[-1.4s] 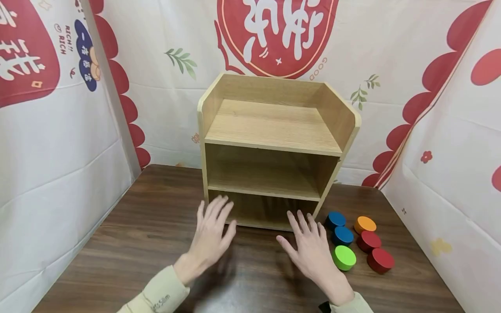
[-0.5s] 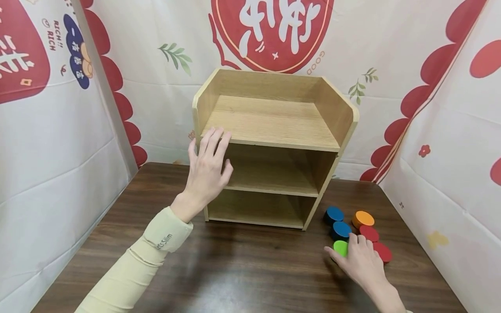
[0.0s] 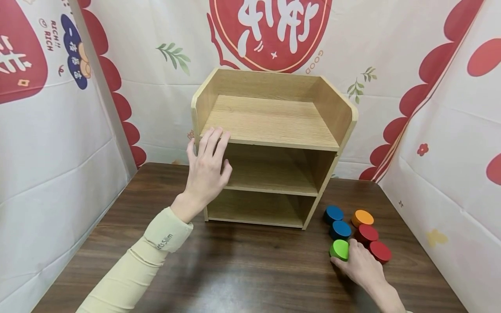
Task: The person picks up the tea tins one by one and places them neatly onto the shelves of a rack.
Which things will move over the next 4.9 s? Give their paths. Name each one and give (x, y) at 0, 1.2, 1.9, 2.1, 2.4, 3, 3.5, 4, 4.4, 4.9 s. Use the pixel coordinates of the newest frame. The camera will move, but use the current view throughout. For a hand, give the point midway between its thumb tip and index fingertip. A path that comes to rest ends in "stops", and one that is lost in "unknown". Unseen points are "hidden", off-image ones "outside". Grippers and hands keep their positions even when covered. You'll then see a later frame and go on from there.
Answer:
green round tea tin: (339, 250) (330, 228) (310, 197) (303, 189) (290, 176) (271, 149) (255, 125) (251, 121) stops
right hand: (349, 252) (338, 227) (319, 198) (310, 189) (297, 177) (277, 153) (262, 128) (258, 123) (258, 125) (288, 132)

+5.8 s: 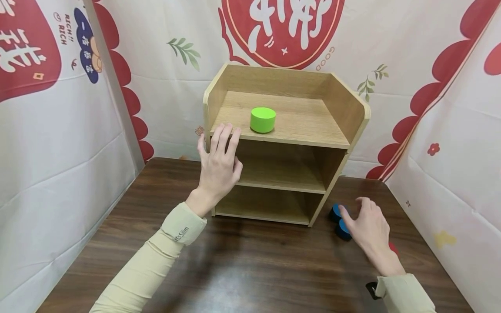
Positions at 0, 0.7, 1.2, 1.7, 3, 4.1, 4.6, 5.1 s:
blue round tea tin: (344, 230) (345, 227) (346, 226) (343, 213) (325, 157) (309, 122) stops
right hand: (356, 205) (355, 230) (354, 227) (350, 212) (329, 156) (315, 121) (318, 118) (337, 143)

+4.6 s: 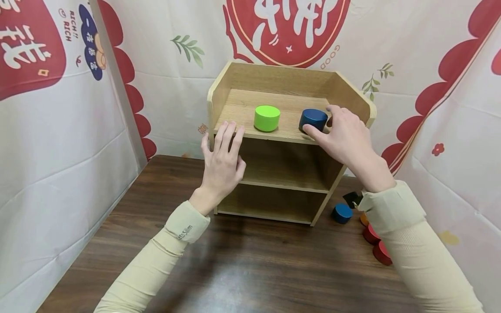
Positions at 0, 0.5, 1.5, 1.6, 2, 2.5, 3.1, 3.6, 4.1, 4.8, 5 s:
red round tea tin: (382, 254) (382, 254) (382, 254) (382, 254) (391, 248) (389, 250) (389, 243) (372, 228) (353, 216) (321, 197) (309, 191)
left hand: (247, 142) (244, 158) (240, 184) stops
right hand: (323, 117) (342, 143) (390, 225) (391, 232) (393, 247) (395, 252) (393, 242) (378, 227) (356, 218) (328, 197) (316, 192)

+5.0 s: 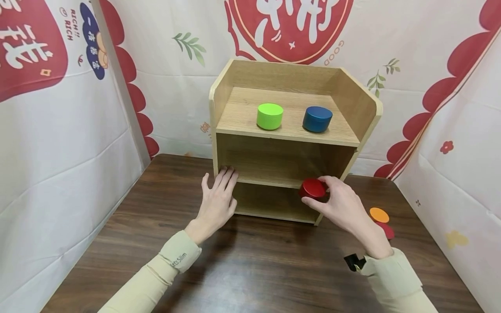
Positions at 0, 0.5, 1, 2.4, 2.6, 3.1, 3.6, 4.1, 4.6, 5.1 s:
red round tea tin: (312, 190) (288, 176) (272, 168) (259, 168) stops
red round tea tin: (387, 231) (387, 231) (387, 231) (387, 231) (387, 231) (387, 231) (387, 231) (376, 228) (374, 228) (368, 216)
right hand: (320, 191) (295, 176) (276, 167) (275, 170) (289, 178) (346, 202) (387, 228) (388, 236) (386, 231) (379, 218)

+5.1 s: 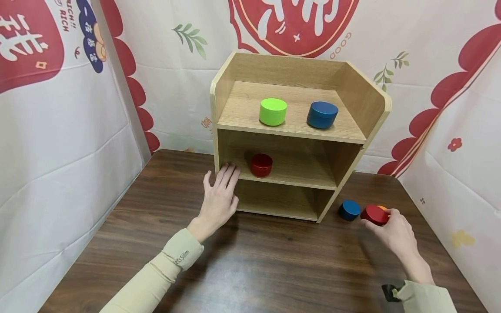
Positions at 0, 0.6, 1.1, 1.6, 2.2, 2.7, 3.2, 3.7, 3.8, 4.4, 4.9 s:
red round tea tin: (374, 217) (355, 208) (337, 197) (314, 179) (303, 168) stops
right hand: (383, 218) (363, 209) (343, 197) (321, 178) (310, 167) (313, 170) (338, 195) (360, 206) (360, 209) stops

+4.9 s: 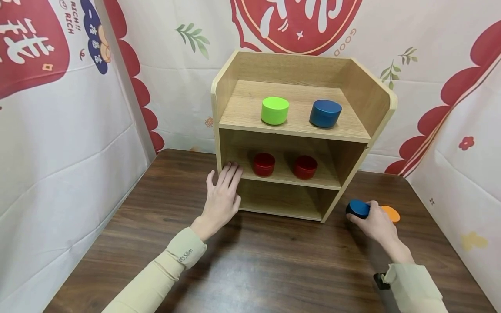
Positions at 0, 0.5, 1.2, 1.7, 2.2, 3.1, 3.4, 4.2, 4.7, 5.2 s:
blue round tea tin: (358, 210) (353, 214) (331, 220) (314, 209) (301, 205) (269, 197) (262, 198) (259, 199) stops
right hand: (366, 211) (360, 214) (338, 220) (322, 209) (309, 204) (276, 198) (270, 199) (268, 199) (282, 204) (329, 221)

